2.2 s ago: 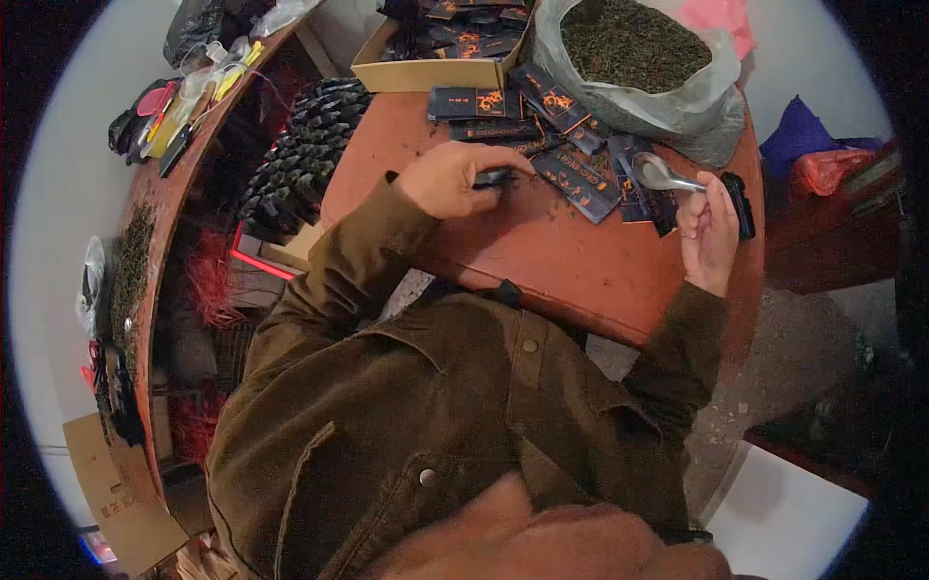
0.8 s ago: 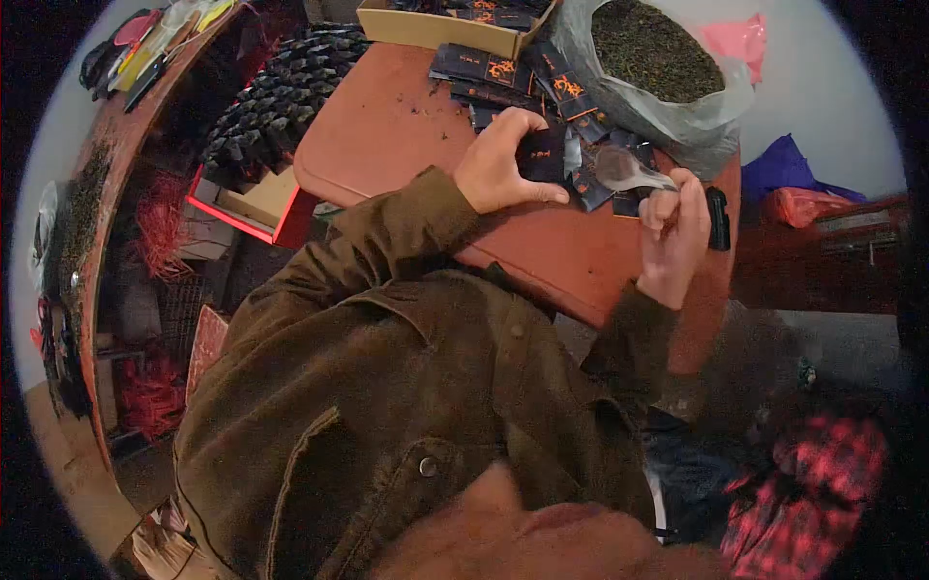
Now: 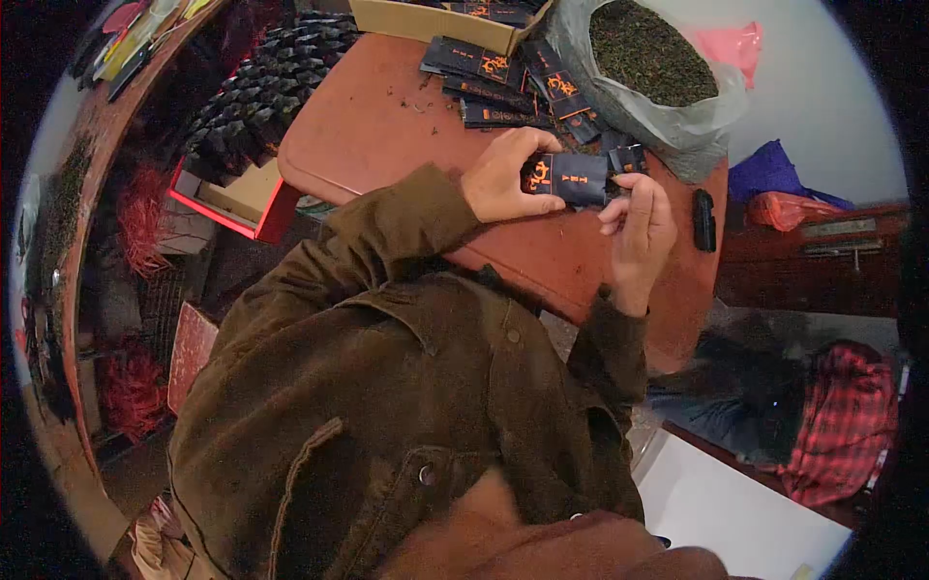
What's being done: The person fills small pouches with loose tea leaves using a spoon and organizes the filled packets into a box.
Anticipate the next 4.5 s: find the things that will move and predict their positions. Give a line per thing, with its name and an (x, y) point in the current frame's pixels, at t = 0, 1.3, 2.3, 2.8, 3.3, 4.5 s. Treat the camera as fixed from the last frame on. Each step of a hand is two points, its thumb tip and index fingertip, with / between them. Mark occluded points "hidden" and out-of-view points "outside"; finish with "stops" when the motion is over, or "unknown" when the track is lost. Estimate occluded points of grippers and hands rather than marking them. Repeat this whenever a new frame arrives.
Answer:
metal spoon: (613, 181) (620, 188) (633, 177) (685, 105) (635, 83) (627, 68)
black pouch with orange print: (566, 178) (567, 182) (557, 169) (595, 94) (584, 83) (587, 84)
left hand: (556, 207)/(555, 150) (557, 208)/(568, 157) (554, 199)/(554, 152) (595, 123)/(586, 82) (587, 109)/(574, 71) (580, 107)/(566, 73)
right hand: (647, 183)/(622, 179) (667, 187)/(643, 182) (698, 181)/(676, 175) (726, 99)/(709, 102) (665, 66)/(650, 68) (642, 52)/(632, 59)

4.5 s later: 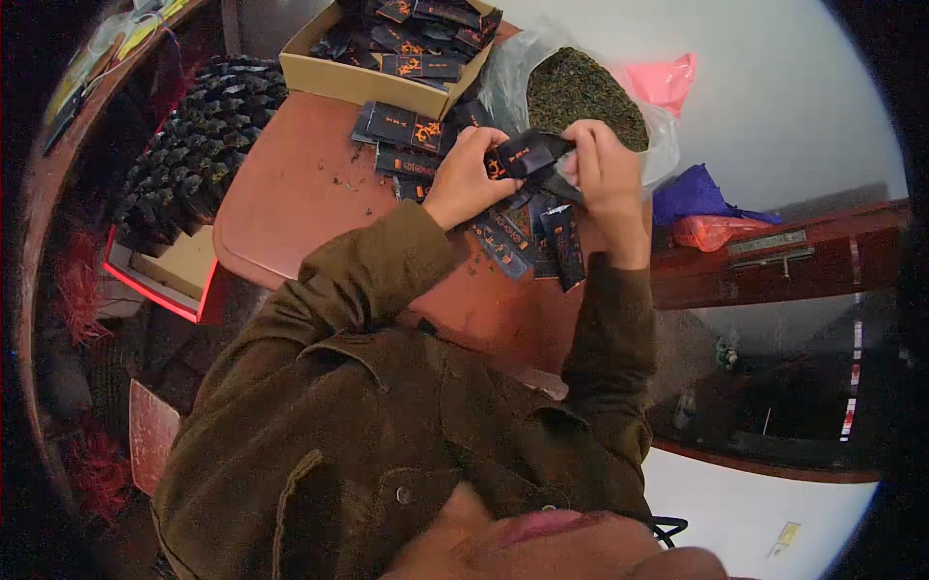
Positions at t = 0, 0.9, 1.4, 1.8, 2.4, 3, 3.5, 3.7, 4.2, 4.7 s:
metal spoon: (566, 146) (583, 138) (589, 134) (591, 147) (582, 155) (556, 153) (575, 156) (558, 156) (609, 132) (552, 131)
left hand: (515, 180)/(502, 145) (517, 183)/(507, 144) (518, 180)/(506, 144) (517, 182)/(506, 140) (515, 181)/(506, 141) (520, 184)/(511, 141) (524, 189)/(523, 142) (524, 193)/(521, 142) (519, 184)/(508, 143) (525, 188)/(512, 149)
right hand: (584, 131)/(571, 134) (591, 116)/(578, 121) (622, 130)/(612, 131) (630, 134)/(616, 140) (622, 138)/(608, 145) (570, 137)/(559, 147) (592, 140)/(582, 148) (591, 136)/(575, 148) (650, 123)/(635, 129) (588, 115)/(573, 115)

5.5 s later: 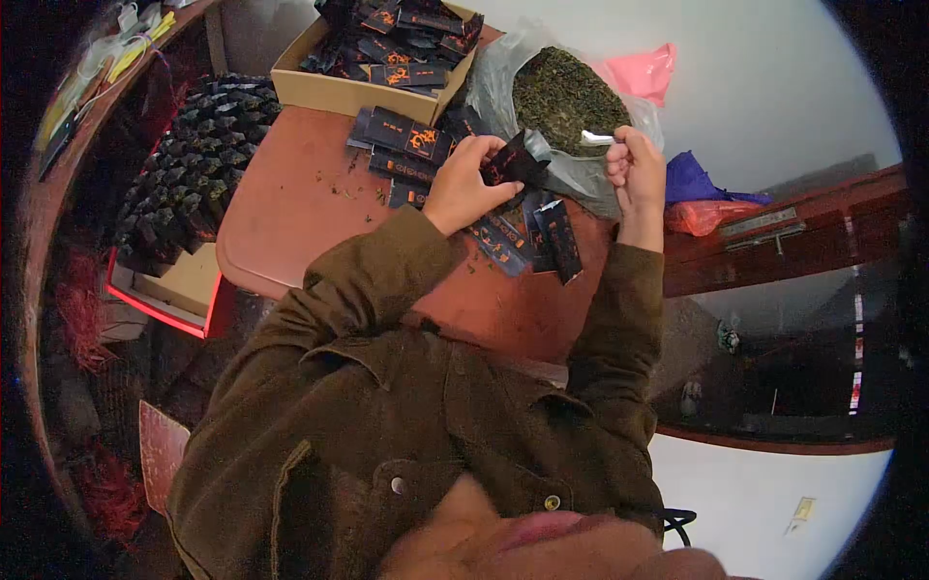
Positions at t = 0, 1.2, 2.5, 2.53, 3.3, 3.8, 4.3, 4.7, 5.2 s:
metal spoon: (589, 139) (613, 170) (617, 236) (616, 234) (606, 235) (599, 233) stops
black pouch with orange print: (514, 161) (521, 168) (101, 271) (101, 272) (120, 259) (125, 241) (124, 252) (119, 254) (123, 243)
left hand: (517, 186)/(501, 146) (524, 195)/(510, 151) (119, 273)/(96, 277) (119, 273)/(96, 277) (138, 262)/(105, 255) (142, 244)/(103, 250) (141, 257)/(98, 252) (135, 266)/(94, 256) (138, 255)/(103, 239)
right hand: (630, 130)/(616, 130) (655, 193)/(641, 186) (649, 252)/(636, 273) (649, 251)/(635, 272) (641, 243)/(625, 264) (636, 241)/(620, 266) stops

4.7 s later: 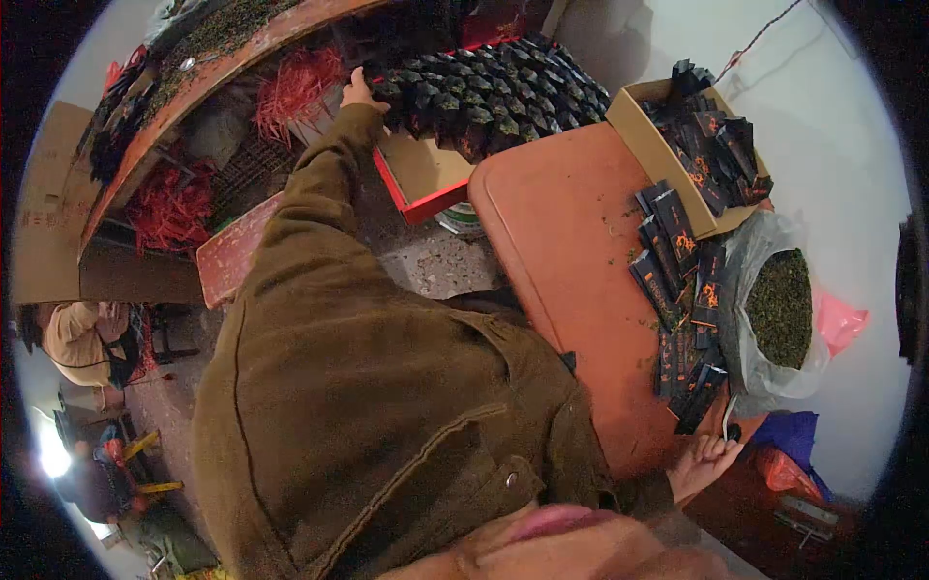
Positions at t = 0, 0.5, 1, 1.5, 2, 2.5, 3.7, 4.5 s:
metal spoon: (727, 418) (726, 416) (727, 412) (736, 417) (737, 425) (740, 440) (733, 397) (769, 388)
black pouch with orange print: (701, 399) (701, 399) (701, 399) (701, 399) (701, 399) (699, 407) (727, 362) (721, 336)
left hand: (387, 108)/(360, 66) (395, 104)/(377, 64) (383, 100)/(366, 67) (566, 145)/(584, 123) (704, 309)/(729, 301) (699, 394)/(735, 397) (728, 398)/(769, 356) (710, 352)/(748, 327)
right hand: (742, 445)/(723, 452) (740, 444)/(719, 453) (741, 437)/(723, 446) (737, 448)/(721, 460) (741, 456)/(727, 463) (739, 463)/(723, 475) (738, 427)/(737, 408) (784, 425)/(781, 404)

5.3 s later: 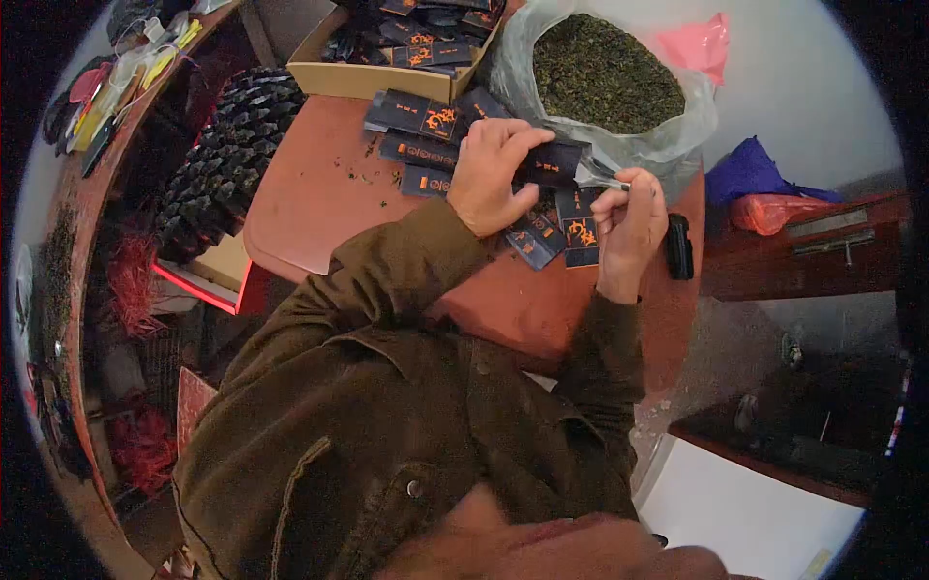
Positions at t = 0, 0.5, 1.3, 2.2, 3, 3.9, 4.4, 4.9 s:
metal spoon: (599, 178) (608, 181) (598, 177) (588, 180) (586, 178) (581, 177) (583, 192) (596, 194)
black pouch with orange print: (549, 164) (564, 176) (549, 165) (549, 169) (541, 161) (532, 157) (545, 181) (546, 187)
left hand: (527, 183)/(546, 133) (535, 196)/(555, 148) (527, 186)/(538, 136) (530, 186)/(541, 139) (525, 179)/(538, 132) (527, 175)/(532, 131) (536, 198)/(559, 155) (549, 213)/(572, 159)

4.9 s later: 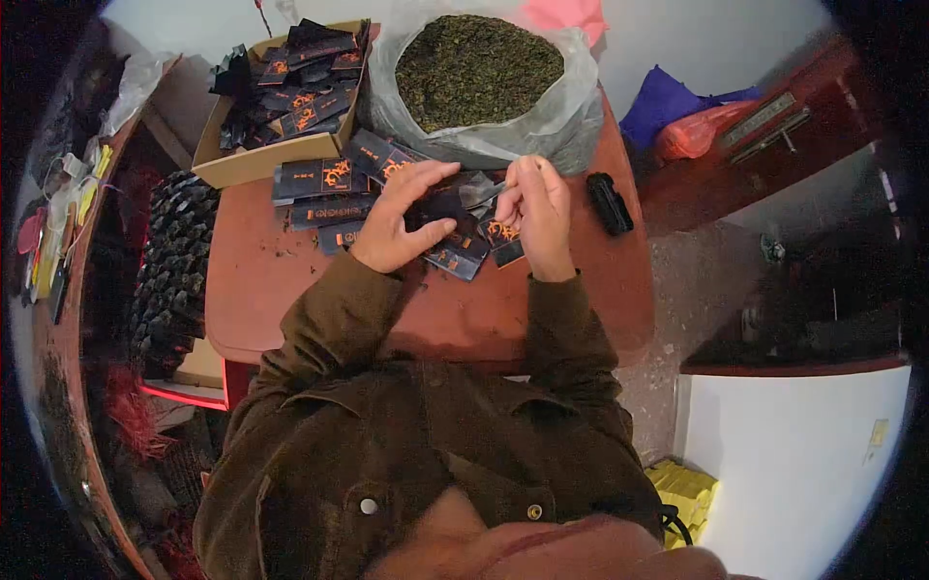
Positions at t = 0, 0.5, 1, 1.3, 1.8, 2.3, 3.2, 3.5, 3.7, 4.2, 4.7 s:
metal spoon: (488, 193) (491, 194) (522, 162) (509, 135) (439, 121) (440, 96) (472, 104) (485, 89) (495, 89) (490, 106) (447, 126)
black pouch with orange print: (447, 202) (439, 202) (405, 171) (364, 164) (371, 150) (389, 150) (401, 152) (402, 152) (406, 148) (414, 151) (416, 151)
left hand: (451, 228)/(453, 169) (441, 230)/(440, 180) (419, 196)/(398, 151) (391, 172)/(355, 135) (392, 164)/(355, 132) (407, 171)/(371, 138) (414, 176)/(383, 142) (419, 177)/(388, 142) stops
right hand: (528, 159)/(511, 181) (537, 160)/(523, 180) (590, 151)/(571, 165) (571, 139)/(548, 140) (470, 76)/(463, 96) (462, 69)/(457, 86) (486, 79)/(479, 79) (504, 73)/(497, 74) (520, 74)/(513, 74) (525, 77)/(512, 84) (457, 107)/(454, 112)

